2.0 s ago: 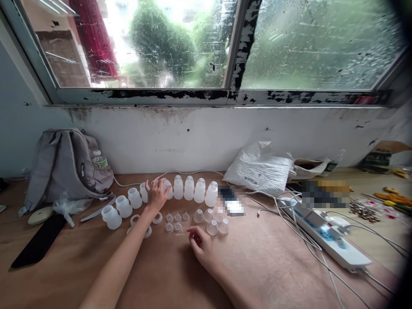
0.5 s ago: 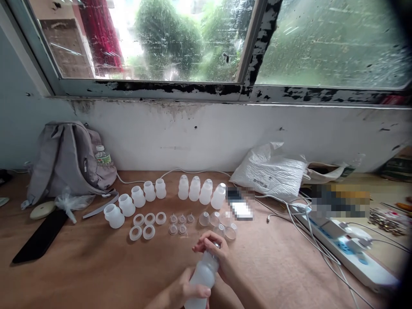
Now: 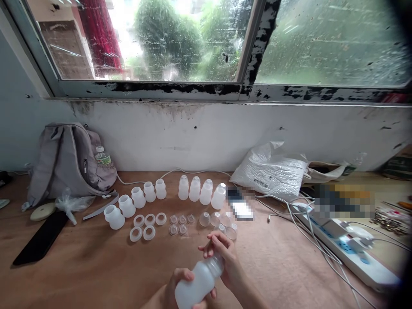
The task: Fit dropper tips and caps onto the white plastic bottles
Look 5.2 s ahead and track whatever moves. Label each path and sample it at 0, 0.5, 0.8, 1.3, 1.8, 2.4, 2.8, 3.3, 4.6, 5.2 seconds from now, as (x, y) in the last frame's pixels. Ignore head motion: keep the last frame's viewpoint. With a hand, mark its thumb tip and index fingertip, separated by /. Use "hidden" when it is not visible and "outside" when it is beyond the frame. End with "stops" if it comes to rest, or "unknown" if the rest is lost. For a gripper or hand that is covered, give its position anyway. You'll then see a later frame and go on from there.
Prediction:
white plastic bottle: (194, 286) (174, 248) (173, 245) (178, 249) (197, 269) (182, 270) (186, 274) (189, 249) (171, 189) (171, 188)
clear dome cap: (217, 262) (217, 231) (206, 235) stops
white screw ring: (212, 269) (178, 225) (176, 222) (179, 226) (209, 258) (195, 244) (203, 250) (210, 236) (195, 258) (184, 261)
clear silicone tip: hidden (180, 216) (176, 212) (179, 215) (213, 255) (200, 236) (207, 241) (214, 235) (196, 253) (187, 260)
left hand: (192, 276)/(213, 300) (175, 239)/(187, 237) (174, 237)/(184, 234) (181, 245)/(188, 241) (204, 286)/(206, 263) (181, 250)/(202, 261) (188, 251)/(201, 268) (194, 261)/(189, 240) (173, 185)/(172, 179) (186, 270)/(190, 253)
right hand: (214, 235)/(212, 236) (212, 232)/(212, 227) (202, 242)/(198, 233) (210, 238)/(205, 226) (198, 254)/(204, 258) (211, 236)/(206, 237) (209, 236)/(207, 238) (220, 234)/(215, 231) (193, 257)/(193, 254) (194, 261)/(189, 258)

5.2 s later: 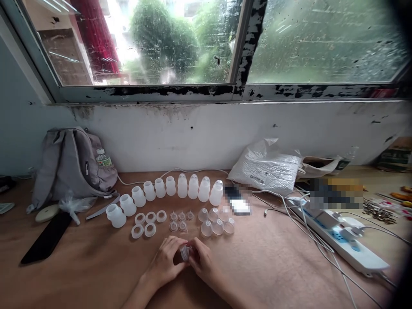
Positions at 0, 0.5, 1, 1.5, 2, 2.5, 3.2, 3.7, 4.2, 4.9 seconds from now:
white plastic bottle: (182, 189) (182, 189) (182, 189) (182, 189) (182, 189) (182, 189) (182, 191) (185, 250) (186, 267) (172, 243)
clear dome cap: (182, 177) (182, 177) (182, 177) (182, 177) (182, 177) (182, 177) (191, 209) (201, 241) (217, 243) (237, 245)
white screw ring: (183, 254) (182, 251) (171, 238) (160, 231) stops
white screw ring: hidden hidden hidden hidden hidden hidden hidden (196, 243) (203, 260) (181, 225)
clear silicone tip: (187, 253) (186, 250) (194, 237) (193, 224) stops
left hand: (186, 263)/(189, 246) (179, 263)/(186, 246) (170, 244)/(173, 231) (162, 234)/(159, 223) (160, 231)/(155, 220) (167, 233)/(163, 221) (167, 238)/(170, 230) (184, 260)/(182, 239) (185, 261)/(189, 270) (170, 238)/(178, 238)
right hand: (193, 254)/(188, 251) (192, 256)/(187, 250) (194, 241)/(192, 236) (197, 225)/(194, 223) (193, 225)/(191, 225) (193, 227)/(191, 223) (180, 187)/(178, 180) (199, 234)/(198, 239) unknown

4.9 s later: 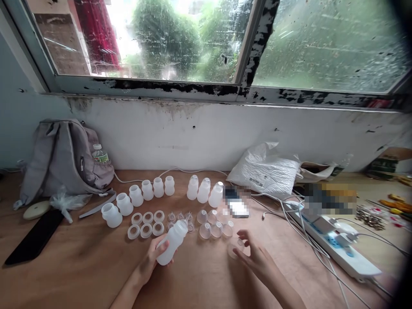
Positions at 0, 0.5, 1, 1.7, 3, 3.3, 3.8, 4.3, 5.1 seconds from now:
white plastic bottle: (170, 245) (177, 247) (183, 260) (178, 256) (178, 245) (178, 247) (180, 183) stops
white screw ring: (181, 227) (189, 235) (196, 247) (192, 241) (201, 233) (199, 235) (188, 254) (185, 260) (183, 253)
clear silicone tip: (186, 221) (195, 231) (202, 244) (199, 235) (206, 234) (204, 235) (193, 252) (190, 255) (187, 251)
left hand: (169, 240)/(177, 240) (178, 255)/(176, 238) (187, 267)/(187, 252) (170, 241)/(179, 256) (183, 257)/(174, 228) (183, 248)/(183, 229) (185, 180)/(181, 174) (183, 182)/(182, 177) (181, 194)/(183, 188)
right hand: (237, 247)/(237, 236) (227, 242)/(227, 236) (191, 237)/(197, 246) (206, 233)/(204, 237) (210, 230)/(208, 229) (207, 233)/(205, 232) (194, 251)/(191, 253) (190, 257)/(186, 256) (187, 253)/(186, 251)

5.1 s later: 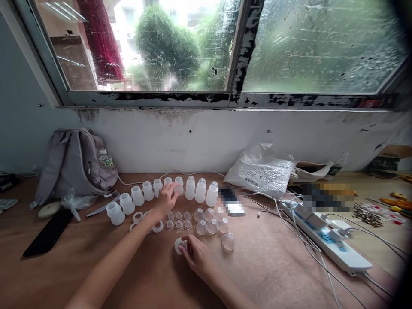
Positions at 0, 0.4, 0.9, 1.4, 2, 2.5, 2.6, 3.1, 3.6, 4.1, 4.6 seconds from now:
white plastic bottle: (190, 191) (190, 191) (190, 191) (190, 191) (190, 191) (189, 191) (190, 192) (178, 237) (188, 266) (178, 250) (183, 247)
clear dome cap: (191, 179) (191, 179) (191, 179) (191, 179) (191, 179) (191, 180) (191, 181) (195, 227) (208, 246) (222, 238) (217, 241)
white screw ring: (180, 246) (176, 253) (176, 253) (137, 249) (133, 242) stops
white screw ring: hidden hidden hidden hidden hidden hidden hidden (190, 229) (202, 250) (184, 226) (192, 233)
clear silicone tip: (183, 245) (178, 251) (180, 252) (179, 239) (170, 232) stops
clear silicone tip: hidden hidden hidden hidden hidden hidden hidden hidden hidden (187, 218) (196, 227)
left hand: (178, 193)/(180, 188) (177, 262)/(180, 244) (178, 261)/(178, 247) (138, 251)/(134, 242) (134, 246)/(131, 235) (133, 244)/(130, 234) (132, 245)/(132, 236) (178, 246)/(173, 222) (185, 254)/(194, 270) (172, 233)/(187, 243) (186, 253)/(183, 240)
right hand: (183, 247)/(183, 245) (181, 252)/(182, 251) (186, 257)/(181, 251) (180, 244)/(178, 239) (172, 232)/(171, 226) (190, 181)/(190, 173) (189, 183)/(188, 178) (196, 220)/(194, 219) (207, 235)/(209, 247) (214, 236)/(217, 229) (211, 232)/(209, 231)

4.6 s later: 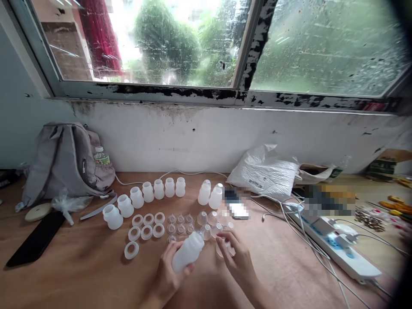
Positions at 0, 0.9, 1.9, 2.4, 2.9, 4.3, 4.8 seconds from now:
white plastic bottle: (187, 253) (174, 265) (189, 256) (192, 245) (194, 188) stops
white screw ring: (197, 239) (188, 244) (207, 231) (209, 231) (191, 260) (182, 265) (178, 258)
clear silicone tip: (202, 233) (193, 237) (212, 229) (215, 230) (196, 257) (187, 263) (184, 256)
left hand: (191, 263)/(188, 247) (170, 253)/(186, 270) (193, 265)/(192, 245) (196, 249)/(200, 231) (197, 186)/(198, 179) (187, 275)/(187, 259) (179, 265)/(177, 250)
right hand: (218, 238)/(215, 237) (200, 248)/(199, 233) (219, 229)/(215, 226) (220, 228)/(217, 226) (196, 258)/(191, 257) (181, 263)/(190, 267) (184, 260)/(188, 259)

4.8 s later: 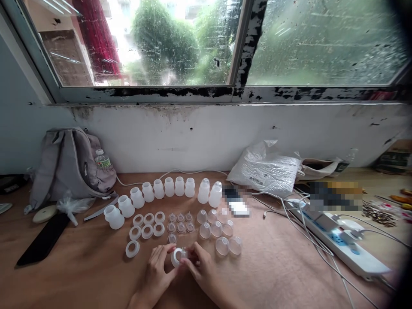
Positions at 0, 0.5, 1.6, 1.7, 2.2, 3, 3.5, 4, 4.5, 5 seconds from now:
white plastic bottle: (203, 193) (203, 193) (202, 194) (202, 195) (196, 208) (168, 286) (163, 275) (184, 275) (187, 286) (176, 290)
clear dome cap: (205, 182) (205, 182) (204, 182) (204, 183) (213, 204) (251, 254) (210, 249) (209, 246) (209, 246) hidden
white screw ring: (177, 257) (147, 248) stops
white screw ring: hidden hidden hidden hidden (208, 206) (180, 273) (172, 262) (192, 260) (195, 265) (184, 266)
clear silicone tip: (183, 254) (184, 242) (181, 238) stops
clear silicone tip: hidden hidden hidden hidden hidden (188, 267) (179, 255) (198, 254) (199, 260) (190, 256)
left hand: (179, 263)/(176, 249) (148, 252)/(145, 240) (143, 256)/(142, 243) (142, 256)/(143, 244) (163, 258)/(162, 245) (170, 297)/(173, 269) (165, 279)/(164, 258) (189, 285)/(187, 259) (188, 290)/(196, 290) (169, 283)/(188, 291)
right hand: (183, 258)/(187, 257) (187, 245)/(183, 242) (203, 186)/(203, 176) (202, 187)/(202, 177) (204, 206)/(206, 199) (250, 242)/(243, 244) (210, 245)/(208, 242) (188, 248)/(194, 261) (182, 262)/(196, 267) (192, 252)/(192, 251)

